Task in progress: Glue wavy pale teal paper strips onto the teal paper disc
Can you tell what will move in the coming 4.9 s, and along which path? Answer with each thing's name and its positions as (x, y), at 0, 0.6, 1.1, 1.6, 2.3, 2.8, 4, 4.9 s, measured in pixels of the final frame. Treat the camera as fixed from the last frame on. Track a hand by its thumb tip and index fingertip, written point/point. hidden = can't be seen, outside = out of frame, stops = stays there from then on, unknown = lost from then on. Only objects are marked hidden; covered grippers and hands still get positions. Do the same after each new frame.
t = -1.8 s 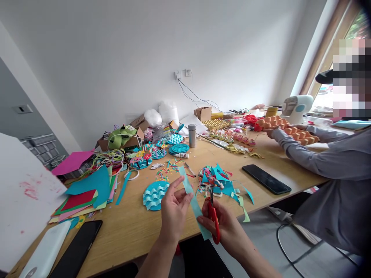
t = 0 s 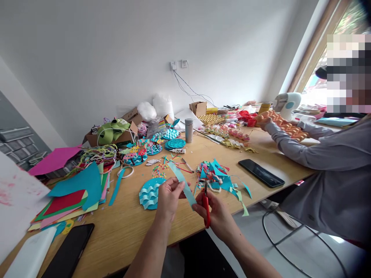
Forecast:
red-handled scissors: (206, 203) (203, 194) (186, 176) (183, 183) stops
pale teal paper strip: (185, 186) (171, 147) (161, 138) (170, 145) (174, 146) stops
left hand: (188, 181)/(185, 181) (176, 150)/(174, 145) (167, 141)/(163, 138) (175, 147)/(173, 144) (178, 149)/(175, 145) stops
right hand: (190, 205)/(197, 205) (194, 186)/(191, 197) (180, 170)/(181, 180) (178, 177)/(178, 188) (179, 177)/(175, 187) (178, 176)/(176, 188) (178, 176)/(178, 188) (177, 179)/(180, 189)

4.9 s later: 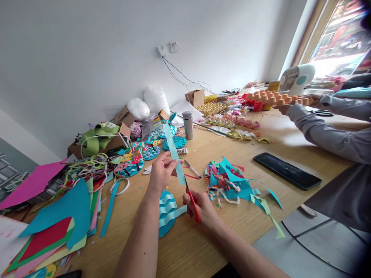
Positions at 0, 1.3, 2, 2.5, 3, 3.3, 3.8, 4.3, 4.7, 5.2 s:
red-handled scissors: (192, 201) (194, 201) (199, 197) (197, 198) (192, 200) (191, 195) (181, 185) (177, 189) stops
pale teal paper strip: (174, 154) (177, 156) (178, 158) (177, 168) (171, 174) (166, 163) (116, 160) (140, 165) (169, 175) (171, 184)
left hand: (180, 159)/(176, 152) (183, 161)/(179, 153) (183, 161)/(179, 154) (180, 160)/(179, 160) (164, 155)/(165, 158) (169, 161)/(168, 162) (120, 157)/(121, 157) (144, 160)/(145, 162) (164, 179)/(166, 185) (161, 181)/(169, 167)
right hand: (181, 196)/(186, 208) (183, 192)/(185, 206) (189, 188)/(189, 198) (184, 195)/(189, 202) (183, 198)/(189, 204) (187, 189)/(191, 197) (188, 188)/(191, 188) (185, 178)/(189, 178) (174, 168)/(177, 173) (188, 180)/(192, 188)

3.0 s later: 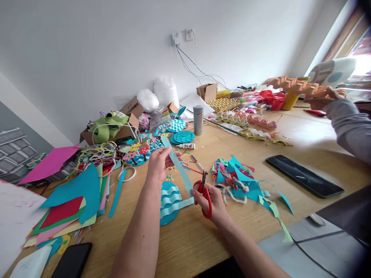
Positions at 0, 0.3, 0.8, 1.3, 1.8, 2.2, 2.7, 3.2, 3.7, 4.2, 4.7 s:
red-handled scissors: (205, 193) (207, 188) (195, 178) (192, 180) stops
pale teal paper strip: (179, 167) (175, 155) (127, 147) (149, 155) (177, 167) (180, 176) (184, 218) (183, 221) (155, 187) (144, 185) (146, 207)
teal paper disc with wavy strips: (166, 203) (166, 203) (166, 203) (166, 203) (166, 203) (166, 203) (163, 201) (160, 210) (150, 213) (157, 213) (161, 212)
left hand: (174, 147)/(174, 150) (179, 153)/(177, 155) (131, 145)/(132, 145) (153, 150)/(154, 153) (172, 171)/(174, 176) (171, 172)/(178, 159) (152, 174)/(156, 179) (138, 183)/(145, 189) (120, 222)/(132, 228) (140, 240)/(148, 240) (130, 233)/(137, 223)
right hand: (190, 191)/(195, 197) (195, 183)/(198, 191) (194, 182)/(197, 183) (192, 172)/(195, 172) (184, 161)/(186, 166) (197, 173)/(201, 182) (182, 218)/(184, 223) (181, 220)/(185, 225) (151, 189)/(160, 189) (140, 193)/(146, 191) (151, 213)/(160, 214)

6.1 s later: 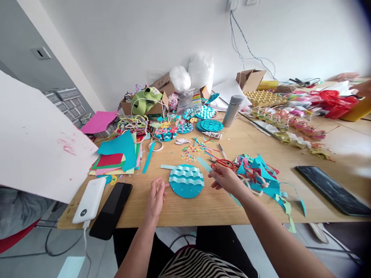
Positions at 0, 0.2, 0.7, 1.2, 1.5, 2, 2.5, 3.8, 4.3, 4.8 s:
pale teal paper strip: (217, 178) (205, 185) (188, 189) stops
left hand: (163, 181)/(162, 179) (163, 188)/(163, 184) (160, 196)/(169, 186) (161, 198)/(170, 184) (162, 198)/(171, 185) (163, 198)/(173, 187) (164, 199)/(174, 187) (165, 199)/(174, 187) (168, 198)/(176, 188) (168, 198)/(176, 187)
right hand: (208, 172)/(212, 176) (197, 184)/(202, 188) (188, 187)/(193, 194) (188, 185)/(190, 193) (187, 184)/(190, 193) (187, 185)/(189, 193) (187, 185)/(189, 193) (187, 185)/(189, 192) (186, 185)/(188, 191) (189, 183)/(188, 186)

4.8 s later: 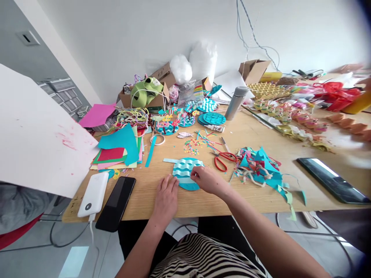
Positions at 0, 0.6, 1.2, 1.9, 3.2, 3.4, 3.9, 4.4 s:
left hand: (172, 191)/(180, 180) (183, 184)/(183, 179) (182, 182)/(183, 182) (181, 182)/(183, 184) (175, 186)/(182, 181) stops
right hand: (193, 176)/(192, 179) (193, 176)/(191, 179) (191, 180)/(190, 178) (192, 185)/(190, 182) (195, 184)/(185, 182) stops

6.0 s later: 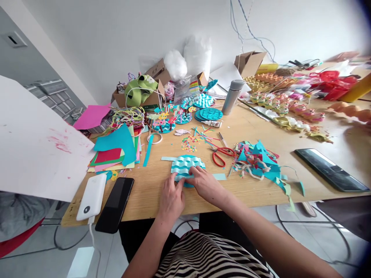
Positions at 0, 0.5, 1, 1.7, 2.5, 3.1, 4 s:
left hand: (178, 191)/(185, 179) (180, 189)/(187, 179) (181, 185)/(185, 180) (215, 213)/(219, 197) (207, 199)/(206, 184) (205, 200)/(207, 187) (184, 190)/(187, 179)
right hand: (192, 181)/(186, 183) (192, 181)/(187, 183) (190, 180)/(188, 182) (191, 177)/(186, 181) (198, 181)/(185, 180) (198, 177)/(190, 174) (195, 177)/(199, 178)

